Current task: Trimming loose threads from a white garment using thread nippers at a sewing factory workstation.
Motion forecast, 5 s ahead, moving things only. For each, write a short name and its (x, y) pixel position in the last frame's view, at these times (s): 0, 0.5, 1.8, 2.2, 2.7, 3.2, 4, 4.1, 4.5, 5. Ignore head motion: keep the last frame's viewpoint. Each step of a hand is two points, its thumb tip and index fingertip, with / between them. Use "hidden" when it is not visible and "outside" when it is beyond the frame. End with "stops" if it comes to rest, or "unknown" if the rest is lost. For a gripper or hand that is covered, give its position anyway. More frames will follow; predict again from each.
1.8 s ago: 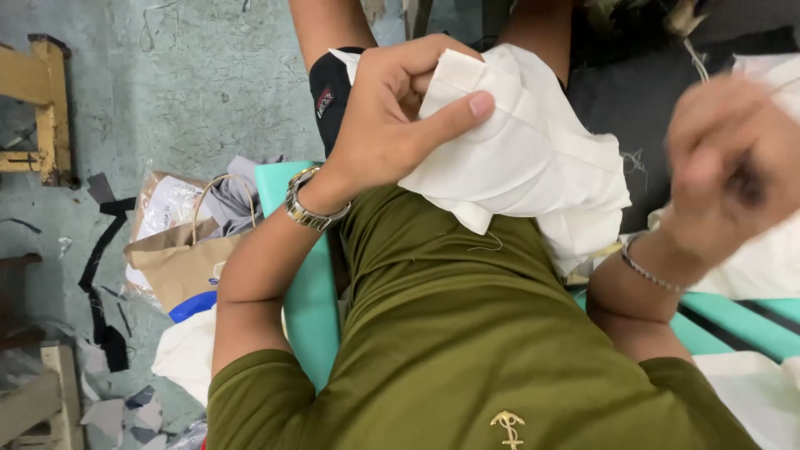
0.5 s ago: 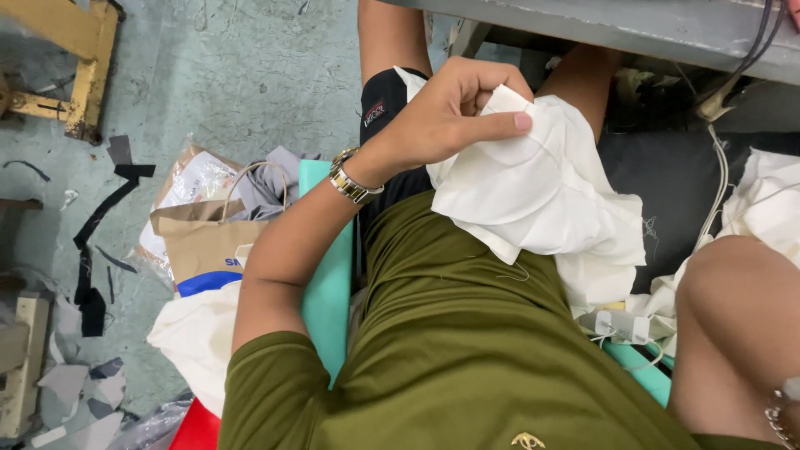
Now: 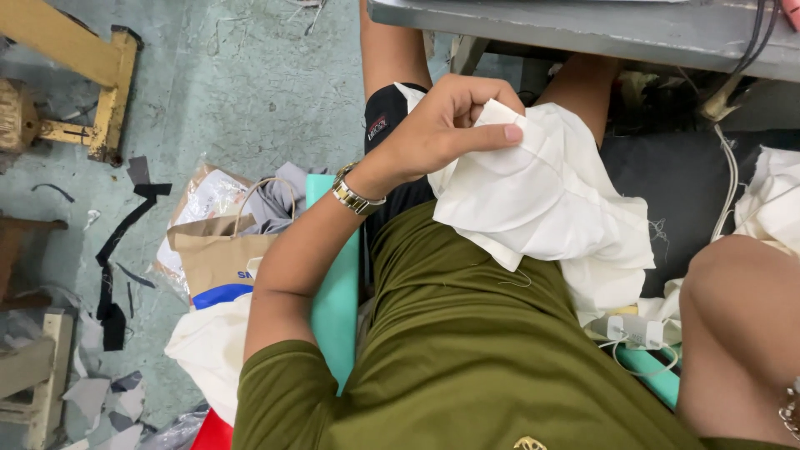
white garment: (550, 194) (554, 191) (536, 193) (533, 195) (530, 197) (525, 194) (559, 197) (559, 195) (540, 189) (531, 182)
dark red thread nippers: hidden hidden (627, 222) (623, 219) (599, 196) (621, 193) (761, 318) (780, 334) (648, 218) (630, 215)
left hand: (524, 133)/(516, 137) (522, 121)/(513, 136) (550, 162)/(525, 168) (550, 150)/(524, 162) (551, 170)/(526, 161) (548, 162)/(521, 158) (526, 138)/(500, 144) (524, 142)/(500, 147) (479, 160)/(508, 139) (560, 190)/(524, 195)

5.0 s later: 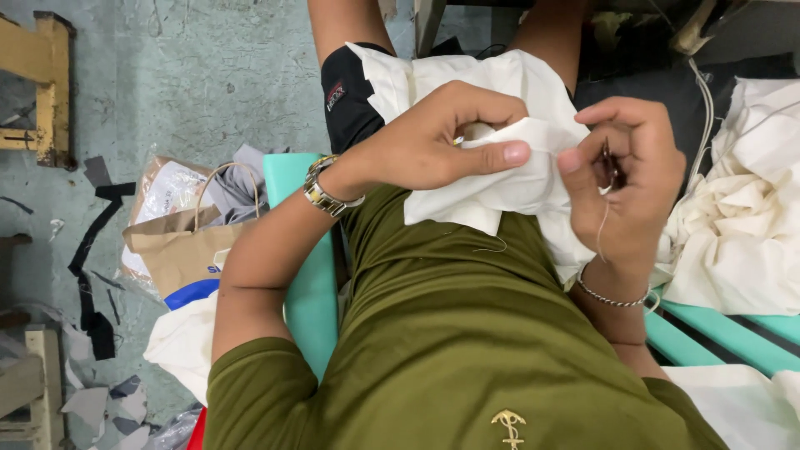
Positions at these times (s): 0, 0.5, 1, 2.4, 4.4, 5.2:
white garment: (500, 144) (509, 140) (514, 143) (505, 144) (453, 137) (465, 146)
dark red thread nippers: (610, 169) (588, 200) (607, 192) (596, 176) (680, 194) (792, 249)
left hand: (531, 149)/(495, 158) (535, 144)/(491, 165) (529, 134)/(506, 164) (519, 154)/(518, 165) (40, 17)/(84, 28) (94, 142)/(56, 150)
right hand: (567, 152)/(584, 128) (548, 168)/(547, 169) (611, 208)/(589, 166) (537, 174)/(556, 135) (637, 203)/(625, 182) (785, 188)/(768, 240)

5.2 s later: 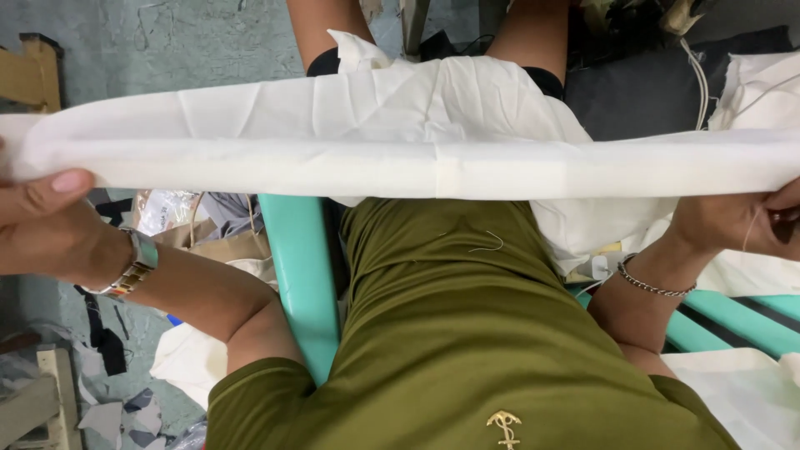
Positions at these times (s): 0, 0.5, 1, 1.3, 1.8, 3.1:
white garment: (444, 138) (435, 133) (440, 133) (463, 139) (492, 114) (485, 89)
dark red thread nippers: (785, 221) (779, 204) (632, 179) (640, 157) (647, 166) (725, 146)
left hand: (67, 159)/(31, 169) (88, 178)/(74, 187) outside (272, 28)/(267, 6) (611, 149)/(567, 160) outside
right hand: (776, 159)/(761, 213) (748, 126)/(762, 145) (587, 191)/(580, 192) (591, 160)/(584, 154) (580, 155)/(590, 156) (665, 130)/(678, 129)

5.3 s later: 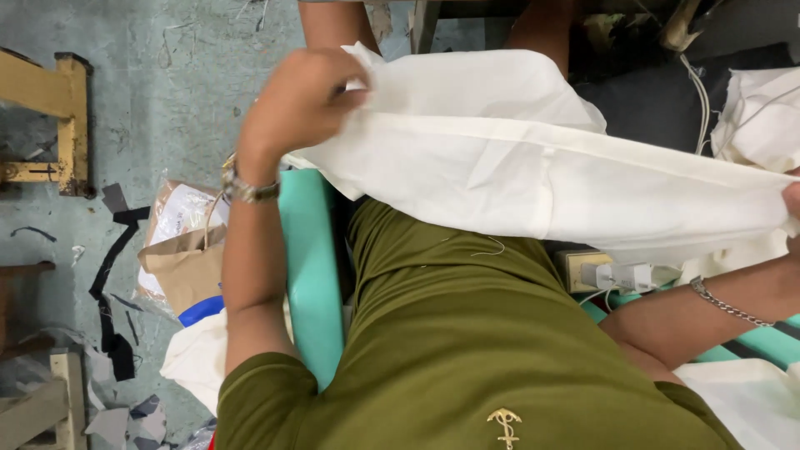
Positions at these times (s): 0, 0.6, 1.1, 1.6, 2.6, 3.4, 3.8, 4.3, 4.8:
white garment: (488, 150) (522, 161) (488, 141) (462, 118) (451, 126) (467, 140) (478, 145) (472, 133) (482, 122)
dark red thread nippers: hidden hidden hidden (550, 163) (533, 171) (591, 155) (661, 160) (716, 173) (762, 206)
left hand: (357, 96)/(360, 95) (559, 115)/(530, 124) (516, 117)/(460, 133) (507, 118)/(463, 152) (506, 141)/(500, 167) (465, 136)/(424, 152) (388, 89)/(373, 102) (290, 55)/(297, 86) (260, 57)/(292, 97)

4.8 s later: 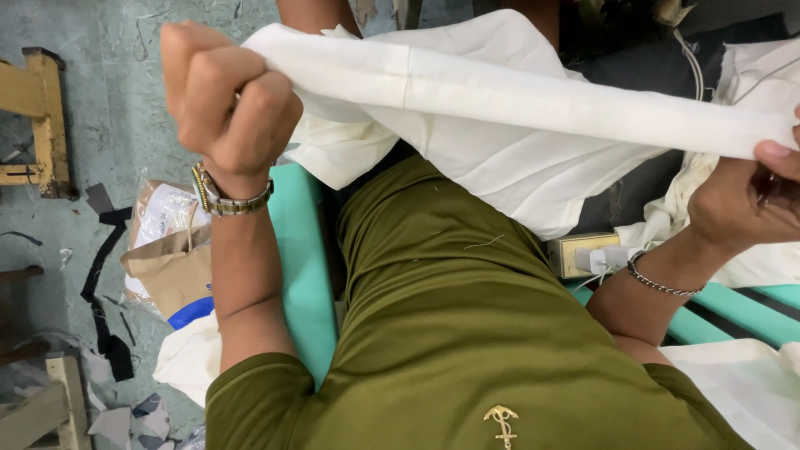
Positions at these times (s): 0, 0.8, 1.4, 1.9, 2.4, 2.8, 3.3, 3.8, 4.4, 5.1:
white garment: (475, 112) (469, 128) (440, 122) stops
dark red thread nippers: (769, 190) (712, 158) (624, 174) (616, 170) (620, 162) (595, 163) (588, 165) (589, 166) (584, 168) (578, 163)
left hand: (229, 51)/(268, 93) (337, 77)/(335, 87) (541, 100)/(538, 117) (532, 127)/(520, 141) (535, 130)/(516, 149) (541, 136)/(534, 151) (542, 141)/(538, 153) (538, 139)/(530, 153) (535, 135)/(524, 155) (533, 133)/(523, 157)
right hand: (765, 127)/(768, 150) (671, 120)/(721, 74) (560, 165)/(599, 109) (564, 152)/(573, 107) (653, 164)/(625, 121) (562, 162)/(593, 144) (555, 155)/(586, 148) (554, 158)/(581, 151) (551, 160)/(574, 154) (544, 165)/(571, 146)

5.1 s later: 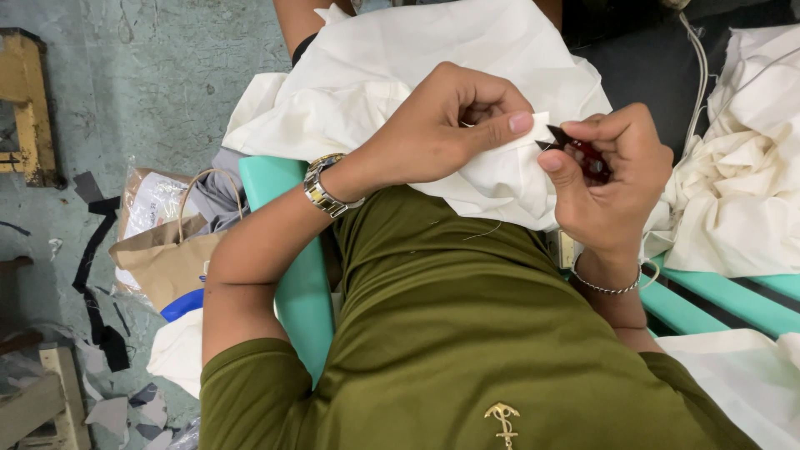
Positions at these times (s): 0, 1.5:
left hand: (534, 121)/(523, 146) (534, 145)/(527, 143)
right hand: (544, 154)/(573, 134) (558, 145)/(570, 142)

